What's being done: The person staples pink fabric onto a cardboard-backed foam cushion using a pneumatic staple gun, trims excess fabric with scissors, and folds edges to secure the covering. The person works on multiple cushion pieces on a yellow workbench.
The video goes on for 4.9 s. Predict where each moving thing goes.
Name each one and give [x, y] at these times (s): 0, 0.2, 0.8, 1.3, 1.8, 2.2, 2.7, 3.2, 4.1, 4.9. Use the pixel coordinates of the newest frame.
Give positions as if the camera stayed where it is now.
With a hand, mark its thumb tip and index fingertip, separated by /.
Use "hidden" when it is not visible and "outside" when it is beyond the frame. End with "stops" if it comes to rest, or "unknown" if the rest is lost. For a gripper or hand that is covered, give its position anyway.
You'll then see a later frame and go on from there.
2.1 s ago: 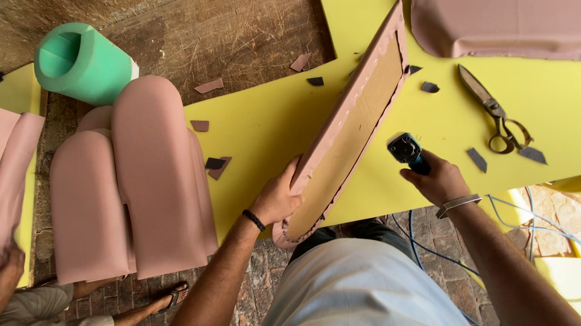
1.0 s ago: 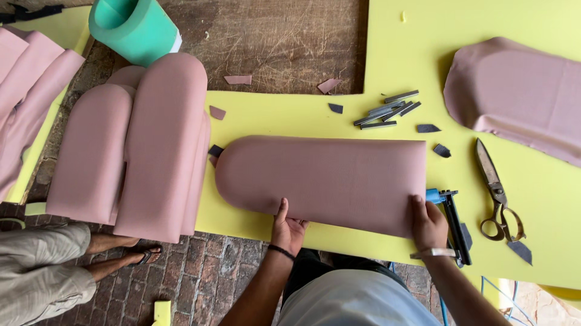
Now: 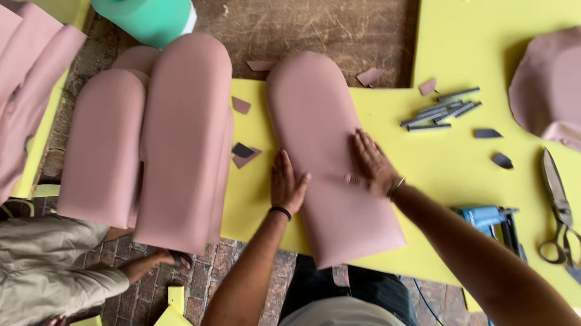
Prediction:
pink upholstered arch-shaped cushion: [331, 161] [332, 166] [328, 158] [325, 154] [326, 160] [267, 143] [176, 138] [164, 126] stops
blue pneumatic staple gun: [490, 226] [490, 226] [490, 226] [490, 226] [490, 226] [490, 226] [490, 226] [499, 258] outside outside
pink fabric sheet with grey backing: [552, 86] [552, 86] [552, 86] [552, 86] [552, 86] [552, 86] [552, 86] [552, 86] outside outside
left hand: [310, 173]/[280, 149] [318, 180]/[283, 154] [315, 178]/[280, 155] [323, 206]/[288, 181] [286, 178]/[296, 182] [217, 161]/[220, 165] [229, 157]/[195, 119] [277, 169]/[262, 135] [506, 141]/[501, 108] [537, 70]/[496, 76]
right hand: [347, 178]/[359, 133] [343, 184]/[358, 137] [345, 185]/[364, 143] [349, 203]/[369, 160] [391, 179]/[384, 172] [310, 193]/[313, 185] [339, 206]/[341, 196] [460, 270]/[494, 262] outside outside

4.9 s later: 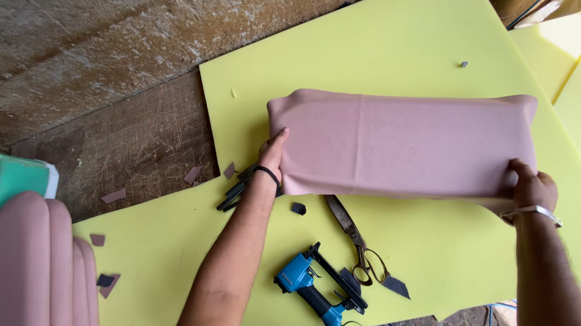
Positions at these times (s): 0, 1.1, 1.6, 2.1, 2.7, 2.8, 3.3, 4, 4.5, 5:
pink fabric sheet with grey backing: [404, 145] [217, 277] [238, 257] [232, 265] [239, 262] [240, 265] [233, 263] [240, 263] [232, 267] [223, 272]
cardboard-backed foam panel: [404, 145] [216, 278] [237, 257] hidden hidden hidden hidden hidden hidden [226, 269]
left hand: [287, 128]/[283, 133] [103, 312]/[120, 299] [125, 294]/[142, 280] [125, 286]/[116, 290] [135, 290]/[131, 290] [140, 287]/[139, 288] [124, 263]/[121, 261] [131, 293]/[131, 296] [132, 297]/[118, 295] [234, 283]/[225, 254]
right hand: [514, 159]/[521, 173] [317, 274]/[319, 267] [326, 240]/[330, 231] [331, 241]/[353, 238] [344, 249]/[351, 241] [344, 248]/[353, 236] [328, 210]/[339, 193] [342, 256]/[363, 244] [340, 261]/[351, 242] [239, 278]/[240, 243]

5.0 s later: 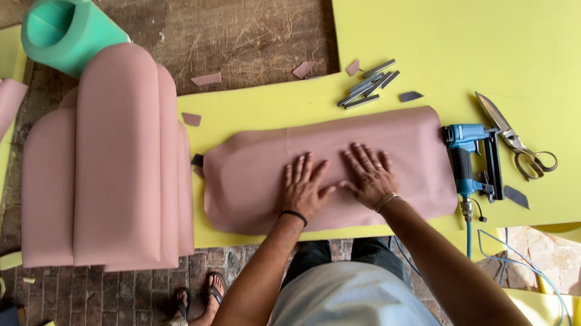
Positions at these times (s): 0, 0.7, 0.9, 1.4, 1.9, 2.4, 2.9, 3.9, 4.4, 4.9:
blue pneumatic staple gun: [472, 156] [472, 156] [472, 156] [472, 156] [472, 156] [472, 156] [472, 156] [455, 122] hidden hidden
pink fabric sheet with grey backing: [329, 172] [329, 172] [327, 173] [333, 170] [428, 113] [79, 99] [69, 74] [74, 70] [50, 70] outside
cardboard-backed foam panel: [329, 172] [329, 172] [327, 173] [333, 170] [415, 112] [166, 157] [157, 142] [175, 114] [163, 122] [132, 135]
left hand: [333, 187]/[323, 160] [249, 176]/[223, 162] [247, 180]/[214, 177] [216, 164]/[217, 175] [272, 143]/[273, 133] outside outside outside outside outside
right hand: [340, 182]/[347, 148] [386, 172]/[417, 143] [386, 173]/[424, 142] [447, 145]/[455, 126] outside/[533, 17] outside outside [429, 131]/[439, 126] outside [281, 40]/outside

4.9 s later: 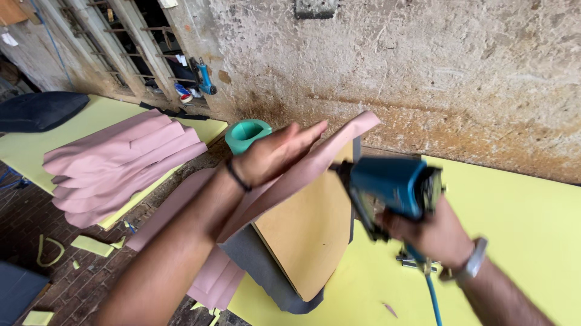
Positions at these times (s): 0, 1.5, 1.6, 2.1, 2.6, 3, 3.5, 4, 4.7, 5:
blue pneumatic staple gun: [389, 197] [369, 173] [368, 175] [353, 200] [314, 225] [329, 199] [314, 207] [301, 230] [444, 317] hidden
pink fabric sheet with grey backing: [290, 181] [273, 192] [273, 194] [273, 195] [288, 180] [295, 170] [301, 173] [311, 172] [376, 239] outside
cardboard-backed foam panel: [309, 226] [306, 223] [306, 223] [306, 227] [306, 208] [310, 210] [309, 218] [316, 219] [361, 277] outside
left hand: [304, 129]/[343, 132] [303, 177]/[319, 128] [306, 178]/[322, 127] [314, 195]/[314, 130] [278, 180]/[296, 147] [291, 185]/[301, 139] [278, 221]/[299, 148] [281, 222]/[308, 144] [397, 247]/[416, 210] outside
right hand: [382, 218]/[376, 189] [371, 190]/[363, 172] [369, 193]/[364, 178] [355, 216]/[353, 199] [331, 252]/[335, 237] [360, 216]/[352, 188] [351, 228]/[349, 200] [341, 252]/[344, 219] outside/[450, 311] outside

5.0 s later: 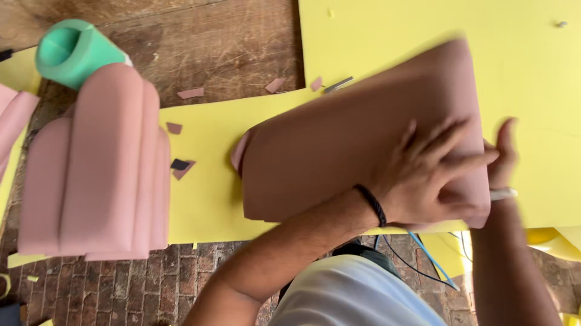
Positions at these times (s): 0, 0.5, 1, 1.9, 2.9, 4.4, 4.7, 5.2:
blue pneumatic staple gun: hidden hidden hidden hidden [354, 133] [211, 192] [258, 173] [316, 152]
pink fabric sheet with grey backing: [363, 145] [341, 178] [289, 200] [109, 188] [186, 215] [297, 163] [306, 163] [337, 164]
cardboard-backed foam panel: [363, 145] [341, 175] [272, 152] [158, 154] [181, 161] [300, 162] [308, 164] [339, 167]
left hand: [465, 216]/[482, 158] [262, 160]/[238, 150] [119, 168]/[141, 146] [4, 51]/[67, 10] [57, 140]/[82, 132] [245, 193]/[239, 176] [255, 197]/[243, 182] [248, 166]/[249, 175]
right hand: [505, 129]/[451, 120] [427, 186]/[438, 181] [417, 147]/[407, 124] [12, 19]/[59, 72] [357, 157]/[370, 131] [252, 199]/[258, 194] [288, 189]/[300, 184] [342, 175]/[340, 157]

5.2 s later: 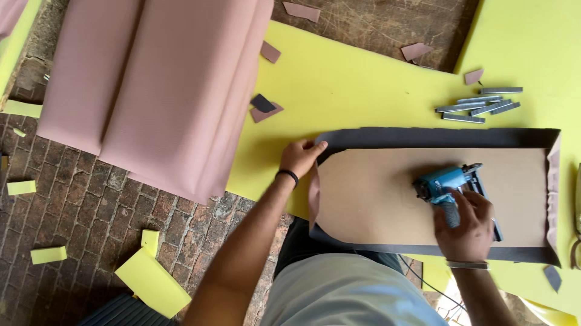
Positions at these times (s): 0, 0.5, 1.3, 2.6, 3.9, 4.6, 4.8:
blue pneumatic staple gun: [452, 192] [459, 204] [459, 204] [410, 193] [397, 167] stops
pink fabric sheet with grey backing: [434, 192] [440, 190] [440, 193] [443, 195] [412, 156] [387, 154] [385, 154]
cardboard-backed foam panel: [434, 197] [439, 199] [439, 202] [442, 204] [414, 158] [387, 154] [386, 155]
left hand: [326, 143]/[317, 150] [329, 168]/[330, 166] [352, 183]/[355, 177] [360, 186]/[365, 155] [321, 177]/[324, 176] [305, 164]/[314, 152] [308, 182]/[313, 171]
right hand: [438, 210]/[449, 192] [340, 152]/[333, 168] [393, 197]/[393, 191] [409, 208]/[422, 191] [325, 198]/[347, 190] [317, 184]/[331, 186] [316, 188]/[328, 188]

